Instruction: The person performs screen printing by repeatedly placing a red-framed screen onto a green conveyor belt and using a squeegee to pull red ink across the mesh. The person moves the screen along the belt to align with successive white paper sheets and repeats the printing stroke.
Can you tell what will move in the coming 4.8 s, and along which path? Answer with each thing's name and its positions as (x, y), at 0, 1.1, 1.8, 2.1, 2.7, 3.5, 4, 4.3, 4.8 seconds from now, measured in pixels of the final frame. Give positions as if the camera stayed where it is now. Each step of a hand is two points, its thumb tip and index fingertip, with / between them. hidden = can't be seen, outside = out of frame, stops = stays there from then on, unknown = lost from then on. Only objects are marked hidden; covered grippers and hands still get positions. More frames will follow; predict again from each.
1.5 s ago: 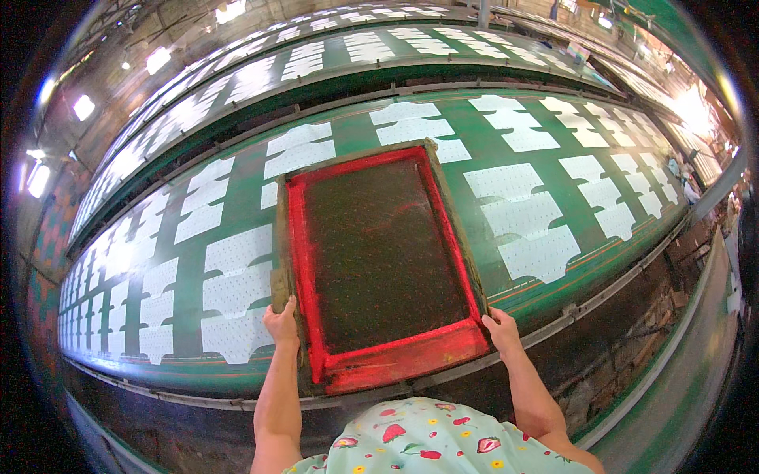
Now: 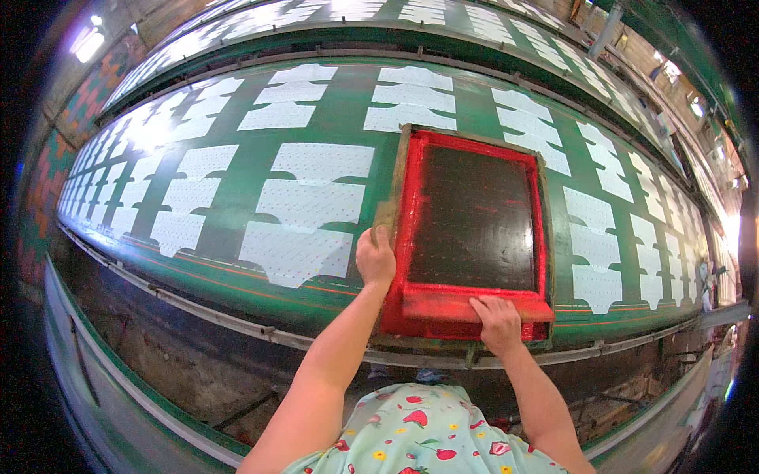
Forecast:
red-edged screen printing frame: (471, 228) (465, 236) (464, 231) (464, 233) (467, 229) (471, 243) (476, 241) (473, 239) (482, 247)
red ink-stained squeegee: (478, 310) (482, 174) (466, 162) (424, 217) (474, 199) (480, 241) (475, 311) (472, 310) (560, 350)
left hand: (379, 227)/(373, 229) (362, 241)/(362, 250) (368, 238)/(364, 245) (359, 239)/(364, 245) (358, 241)/(364, 245) (368, 226)/(369, 237) (388, 226)/(367, 222) (389, 224)/(362, 220) (375, 225)/(353, 228)
right hand: (486, 316)/(475, 300) (490, 171)/(479, 164) (473, 161)/(458, 155) (434, 216)/(425, 219) (486, 193)/(471, 192) (491, 244)/(480, 237) (484, 323)/(474, 313) (484, 330)/(478, 324) (551, 325)/(552, 313)

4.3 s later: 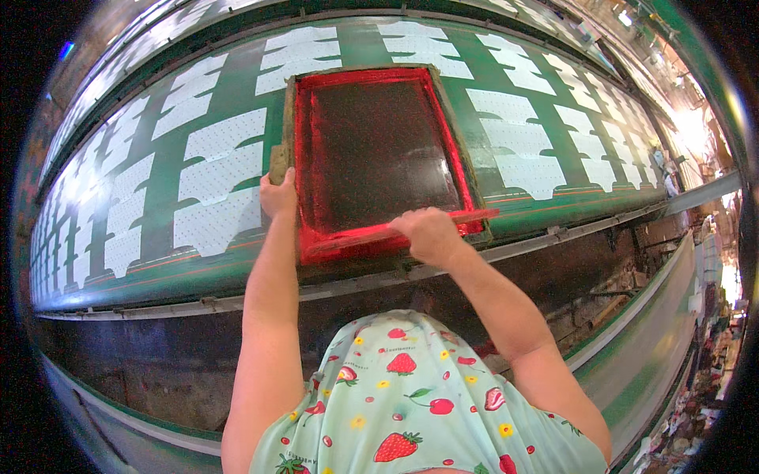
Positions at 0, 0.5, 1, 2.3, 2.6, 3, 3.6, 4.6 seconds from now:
red-edged screen printing frame: (379, 158) (385, 159) (379, 160) (504, 142) (523, 148) (529, 149) (518, 153) (520, 154)
red ink-stained squeegee: (406, 230) (517, 251) (517, 251) (517, 251) (517, 251) (517, 251) (517, 251) (537, 228)
left hand: (292, 168)/(270, 174) (281, 174)/(265, 184) (282, 179)/(274, 183) (429, 153)/(416, 151) (459, 153)/(448, 150) (461, 155)/(449, 153) (458, 157)/(446, 157) (458, 144)/(442, 147)
right hand: (408, 236)/(399, 231) (485, 217)/(483, 205) (486, 222)/(479, 223) (569, 198)/(564, 198) (579, 200)/(573, 200) (580, 201)/(582, 190) (556, 198)/(555, 177) (558, 222)/(549, 210)

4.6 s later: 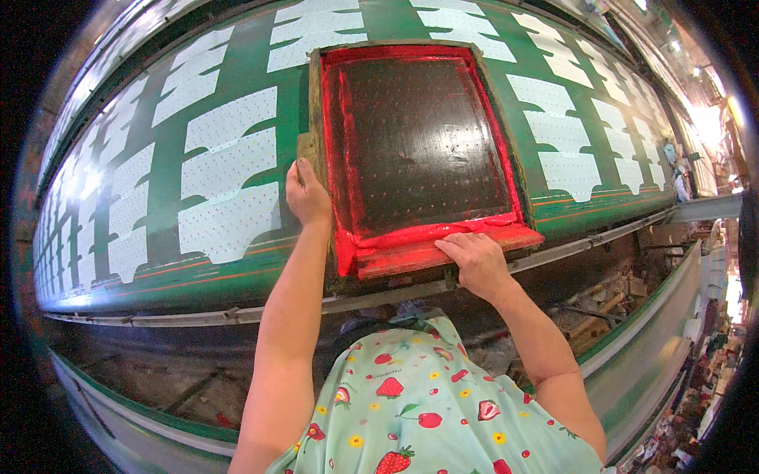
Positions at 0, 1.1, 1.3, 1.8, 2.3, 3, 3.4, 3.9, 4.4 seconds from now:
red-edged screen printing frame: (415, 154) (410, 141) (409, 139) (408, 139) (413, 151) (415, 152) (427, 153) (419, 150) (438, 143)
red ink-stained squeegee: (453, 251) (402, 77) (404, 84) (400, 62) (427, 139) (443, 254) (456, 255) stops
left hand: (300, 159)/(298, 160) (291, 182)/(295, 181) (289, 184)/(295, 182) (291, 181)/(295, 181) (296, 167)/(298, 172) (317, 162)/(294, 164) (297, 168)/(270, 181) (308, 173)/(296, 177) (305, 168)/(296, 168)
right hand: (457, 261)/(441, 243) (408, 72)/(393, 65) (412, 77)/(399, 72) (412, 59)/(399, 54) (435, 133)/(420, 128) (431, 278)/(436, 251) (525, 228)/(529, 212) (519, 229)/(515, 225) (540, 218)/(532, 213)

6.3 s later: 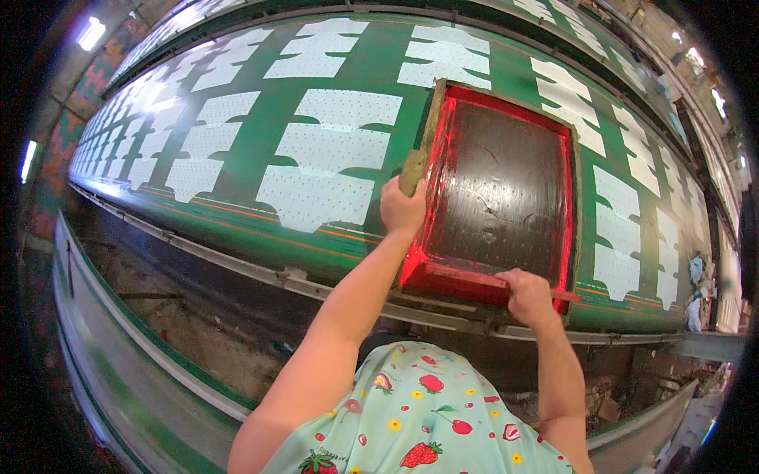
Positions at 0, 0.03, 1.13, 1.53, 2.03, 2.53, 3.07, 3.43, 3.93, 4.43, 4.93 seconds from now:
red-edged screen printing frame: (498, 199) (498, 199) (496, 189) (491, 188) (490, 194) (496, 203) (501, 203) (493, 202) (503, 202) (511, 201) (569, 206)
red ink-stained squeegee: (500, 282) (502, 282) (511, 141) (514, 110) (514, 109) (514, 196) (497, 289) (494, 300) stops
left hand: (421, 185)/(403, 182) (421, 183)/(403, 178) (391, 182)/(391, 176) (388, 186)/(388, 182) (386, 185)/(386, 182) (394, 174)/(390, 173) (412, 171)/(395, 164) (405, 174)/(387, 171) (400, 177)/(386, 175) (399, 180)/(390, 177) (467, 175)/(456, 168)
right hand: (513, 293)/(501, 277) (514, 293)/(502, 276) (512, 145)/(506, 139) (520, 115)/(510, 105) (520, 116)/(510, 108) (521, 198)/(510, 190) (495, 297)/(491, 281) (506, 320)/(513, 300) (554, 303)/(553, 294) (571, 305)/(567, 298) (602, 296)/(603, 289)

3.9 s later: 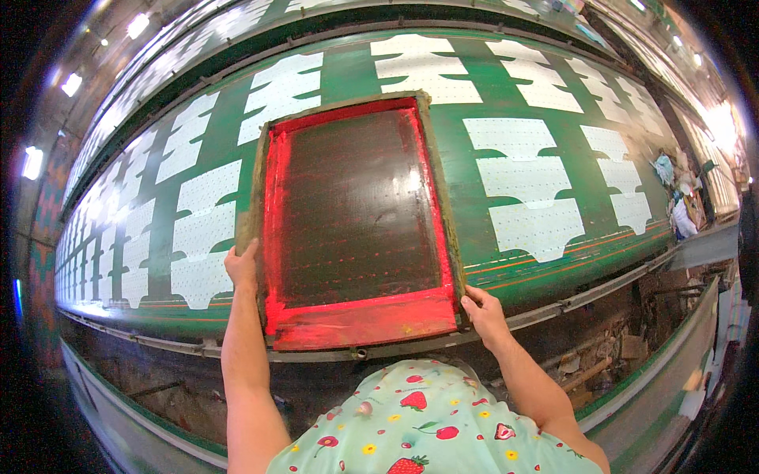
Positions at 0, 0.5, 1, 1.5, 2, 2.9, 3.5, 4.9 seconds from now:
red-edged screen printing frame: (353, 219) (354, 217) (426, 190) (516, 189) (530, 192) (527, 194) stops
red ink-stained squeegee: (365, 326) (365, 326) (365, 326) (365, 326) (365, 326) (563, 279) (536, 183) (528, 157)
left hand: (255, 239)/(249, 240) (254, 242)/(250, 241) (296, 214)/(289, 211) (421, 213)/(410, 211) (441, 213)/(429, 212) (453, 202)/(434, 199) (446, 212)/(431, 205) (432, 215)/(424, 209)
right hand: (461, 300)/(464, 288) (471, 300)/(472, 291) (524, 270)/(527, 259) (586, 258)/(585, 253) (597, 263)/(597, 254) (570, 282)/(557, 272) (539, 189)/(528, 178) (527, 160)/(516, 156)

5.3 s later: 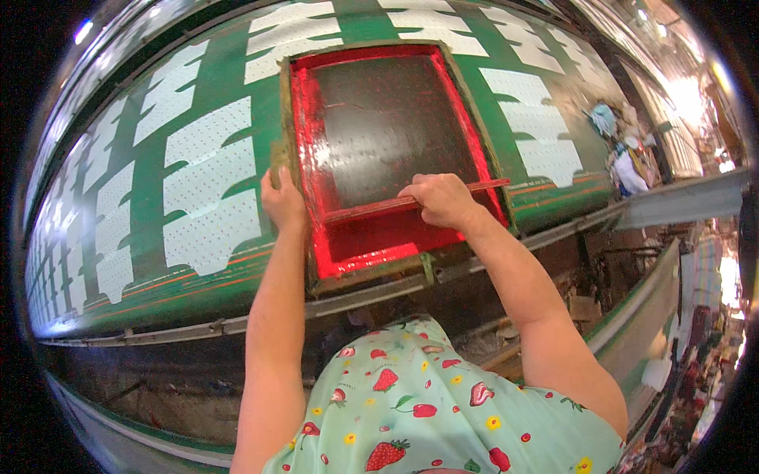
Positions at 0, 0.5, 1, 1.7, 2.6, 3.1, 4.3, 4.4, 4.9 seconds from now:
red-edged screen printing frame: (389, 154) (392, 153) (397, 150) (402, 142) (525, 133) (540, 130) (540, 137) (540, 136) (532, 130)
red ink-stained squeegee: (417, 200) (430, 250) (444, 245) (444, 245) (444, 245) (444, 245) (570, 194) (564, 181) (512, 90)
left hand: (283, 167)/(272, 168) (291, 169)/(275, 175) (279, 176)/(269, 182) (278, 180)/(272, 181) (462, 141)/(449, 140) (482, 143)/(467, 142) (479, 139)/(463, 133) (479, 140)/(464, 134) (477, 146)/(464, 140)
right hand: (424, 204)/(406, 198) (420, 268)/(416, 244) (501, 211)/(496, 207) (515, 211)/(508, 204) (582, 189)/(577, 188) (593, 192)/(594, 183) (571, 199)/(563, 185) (566, 184)/(558, 171) (521, 91)/(511, 84)

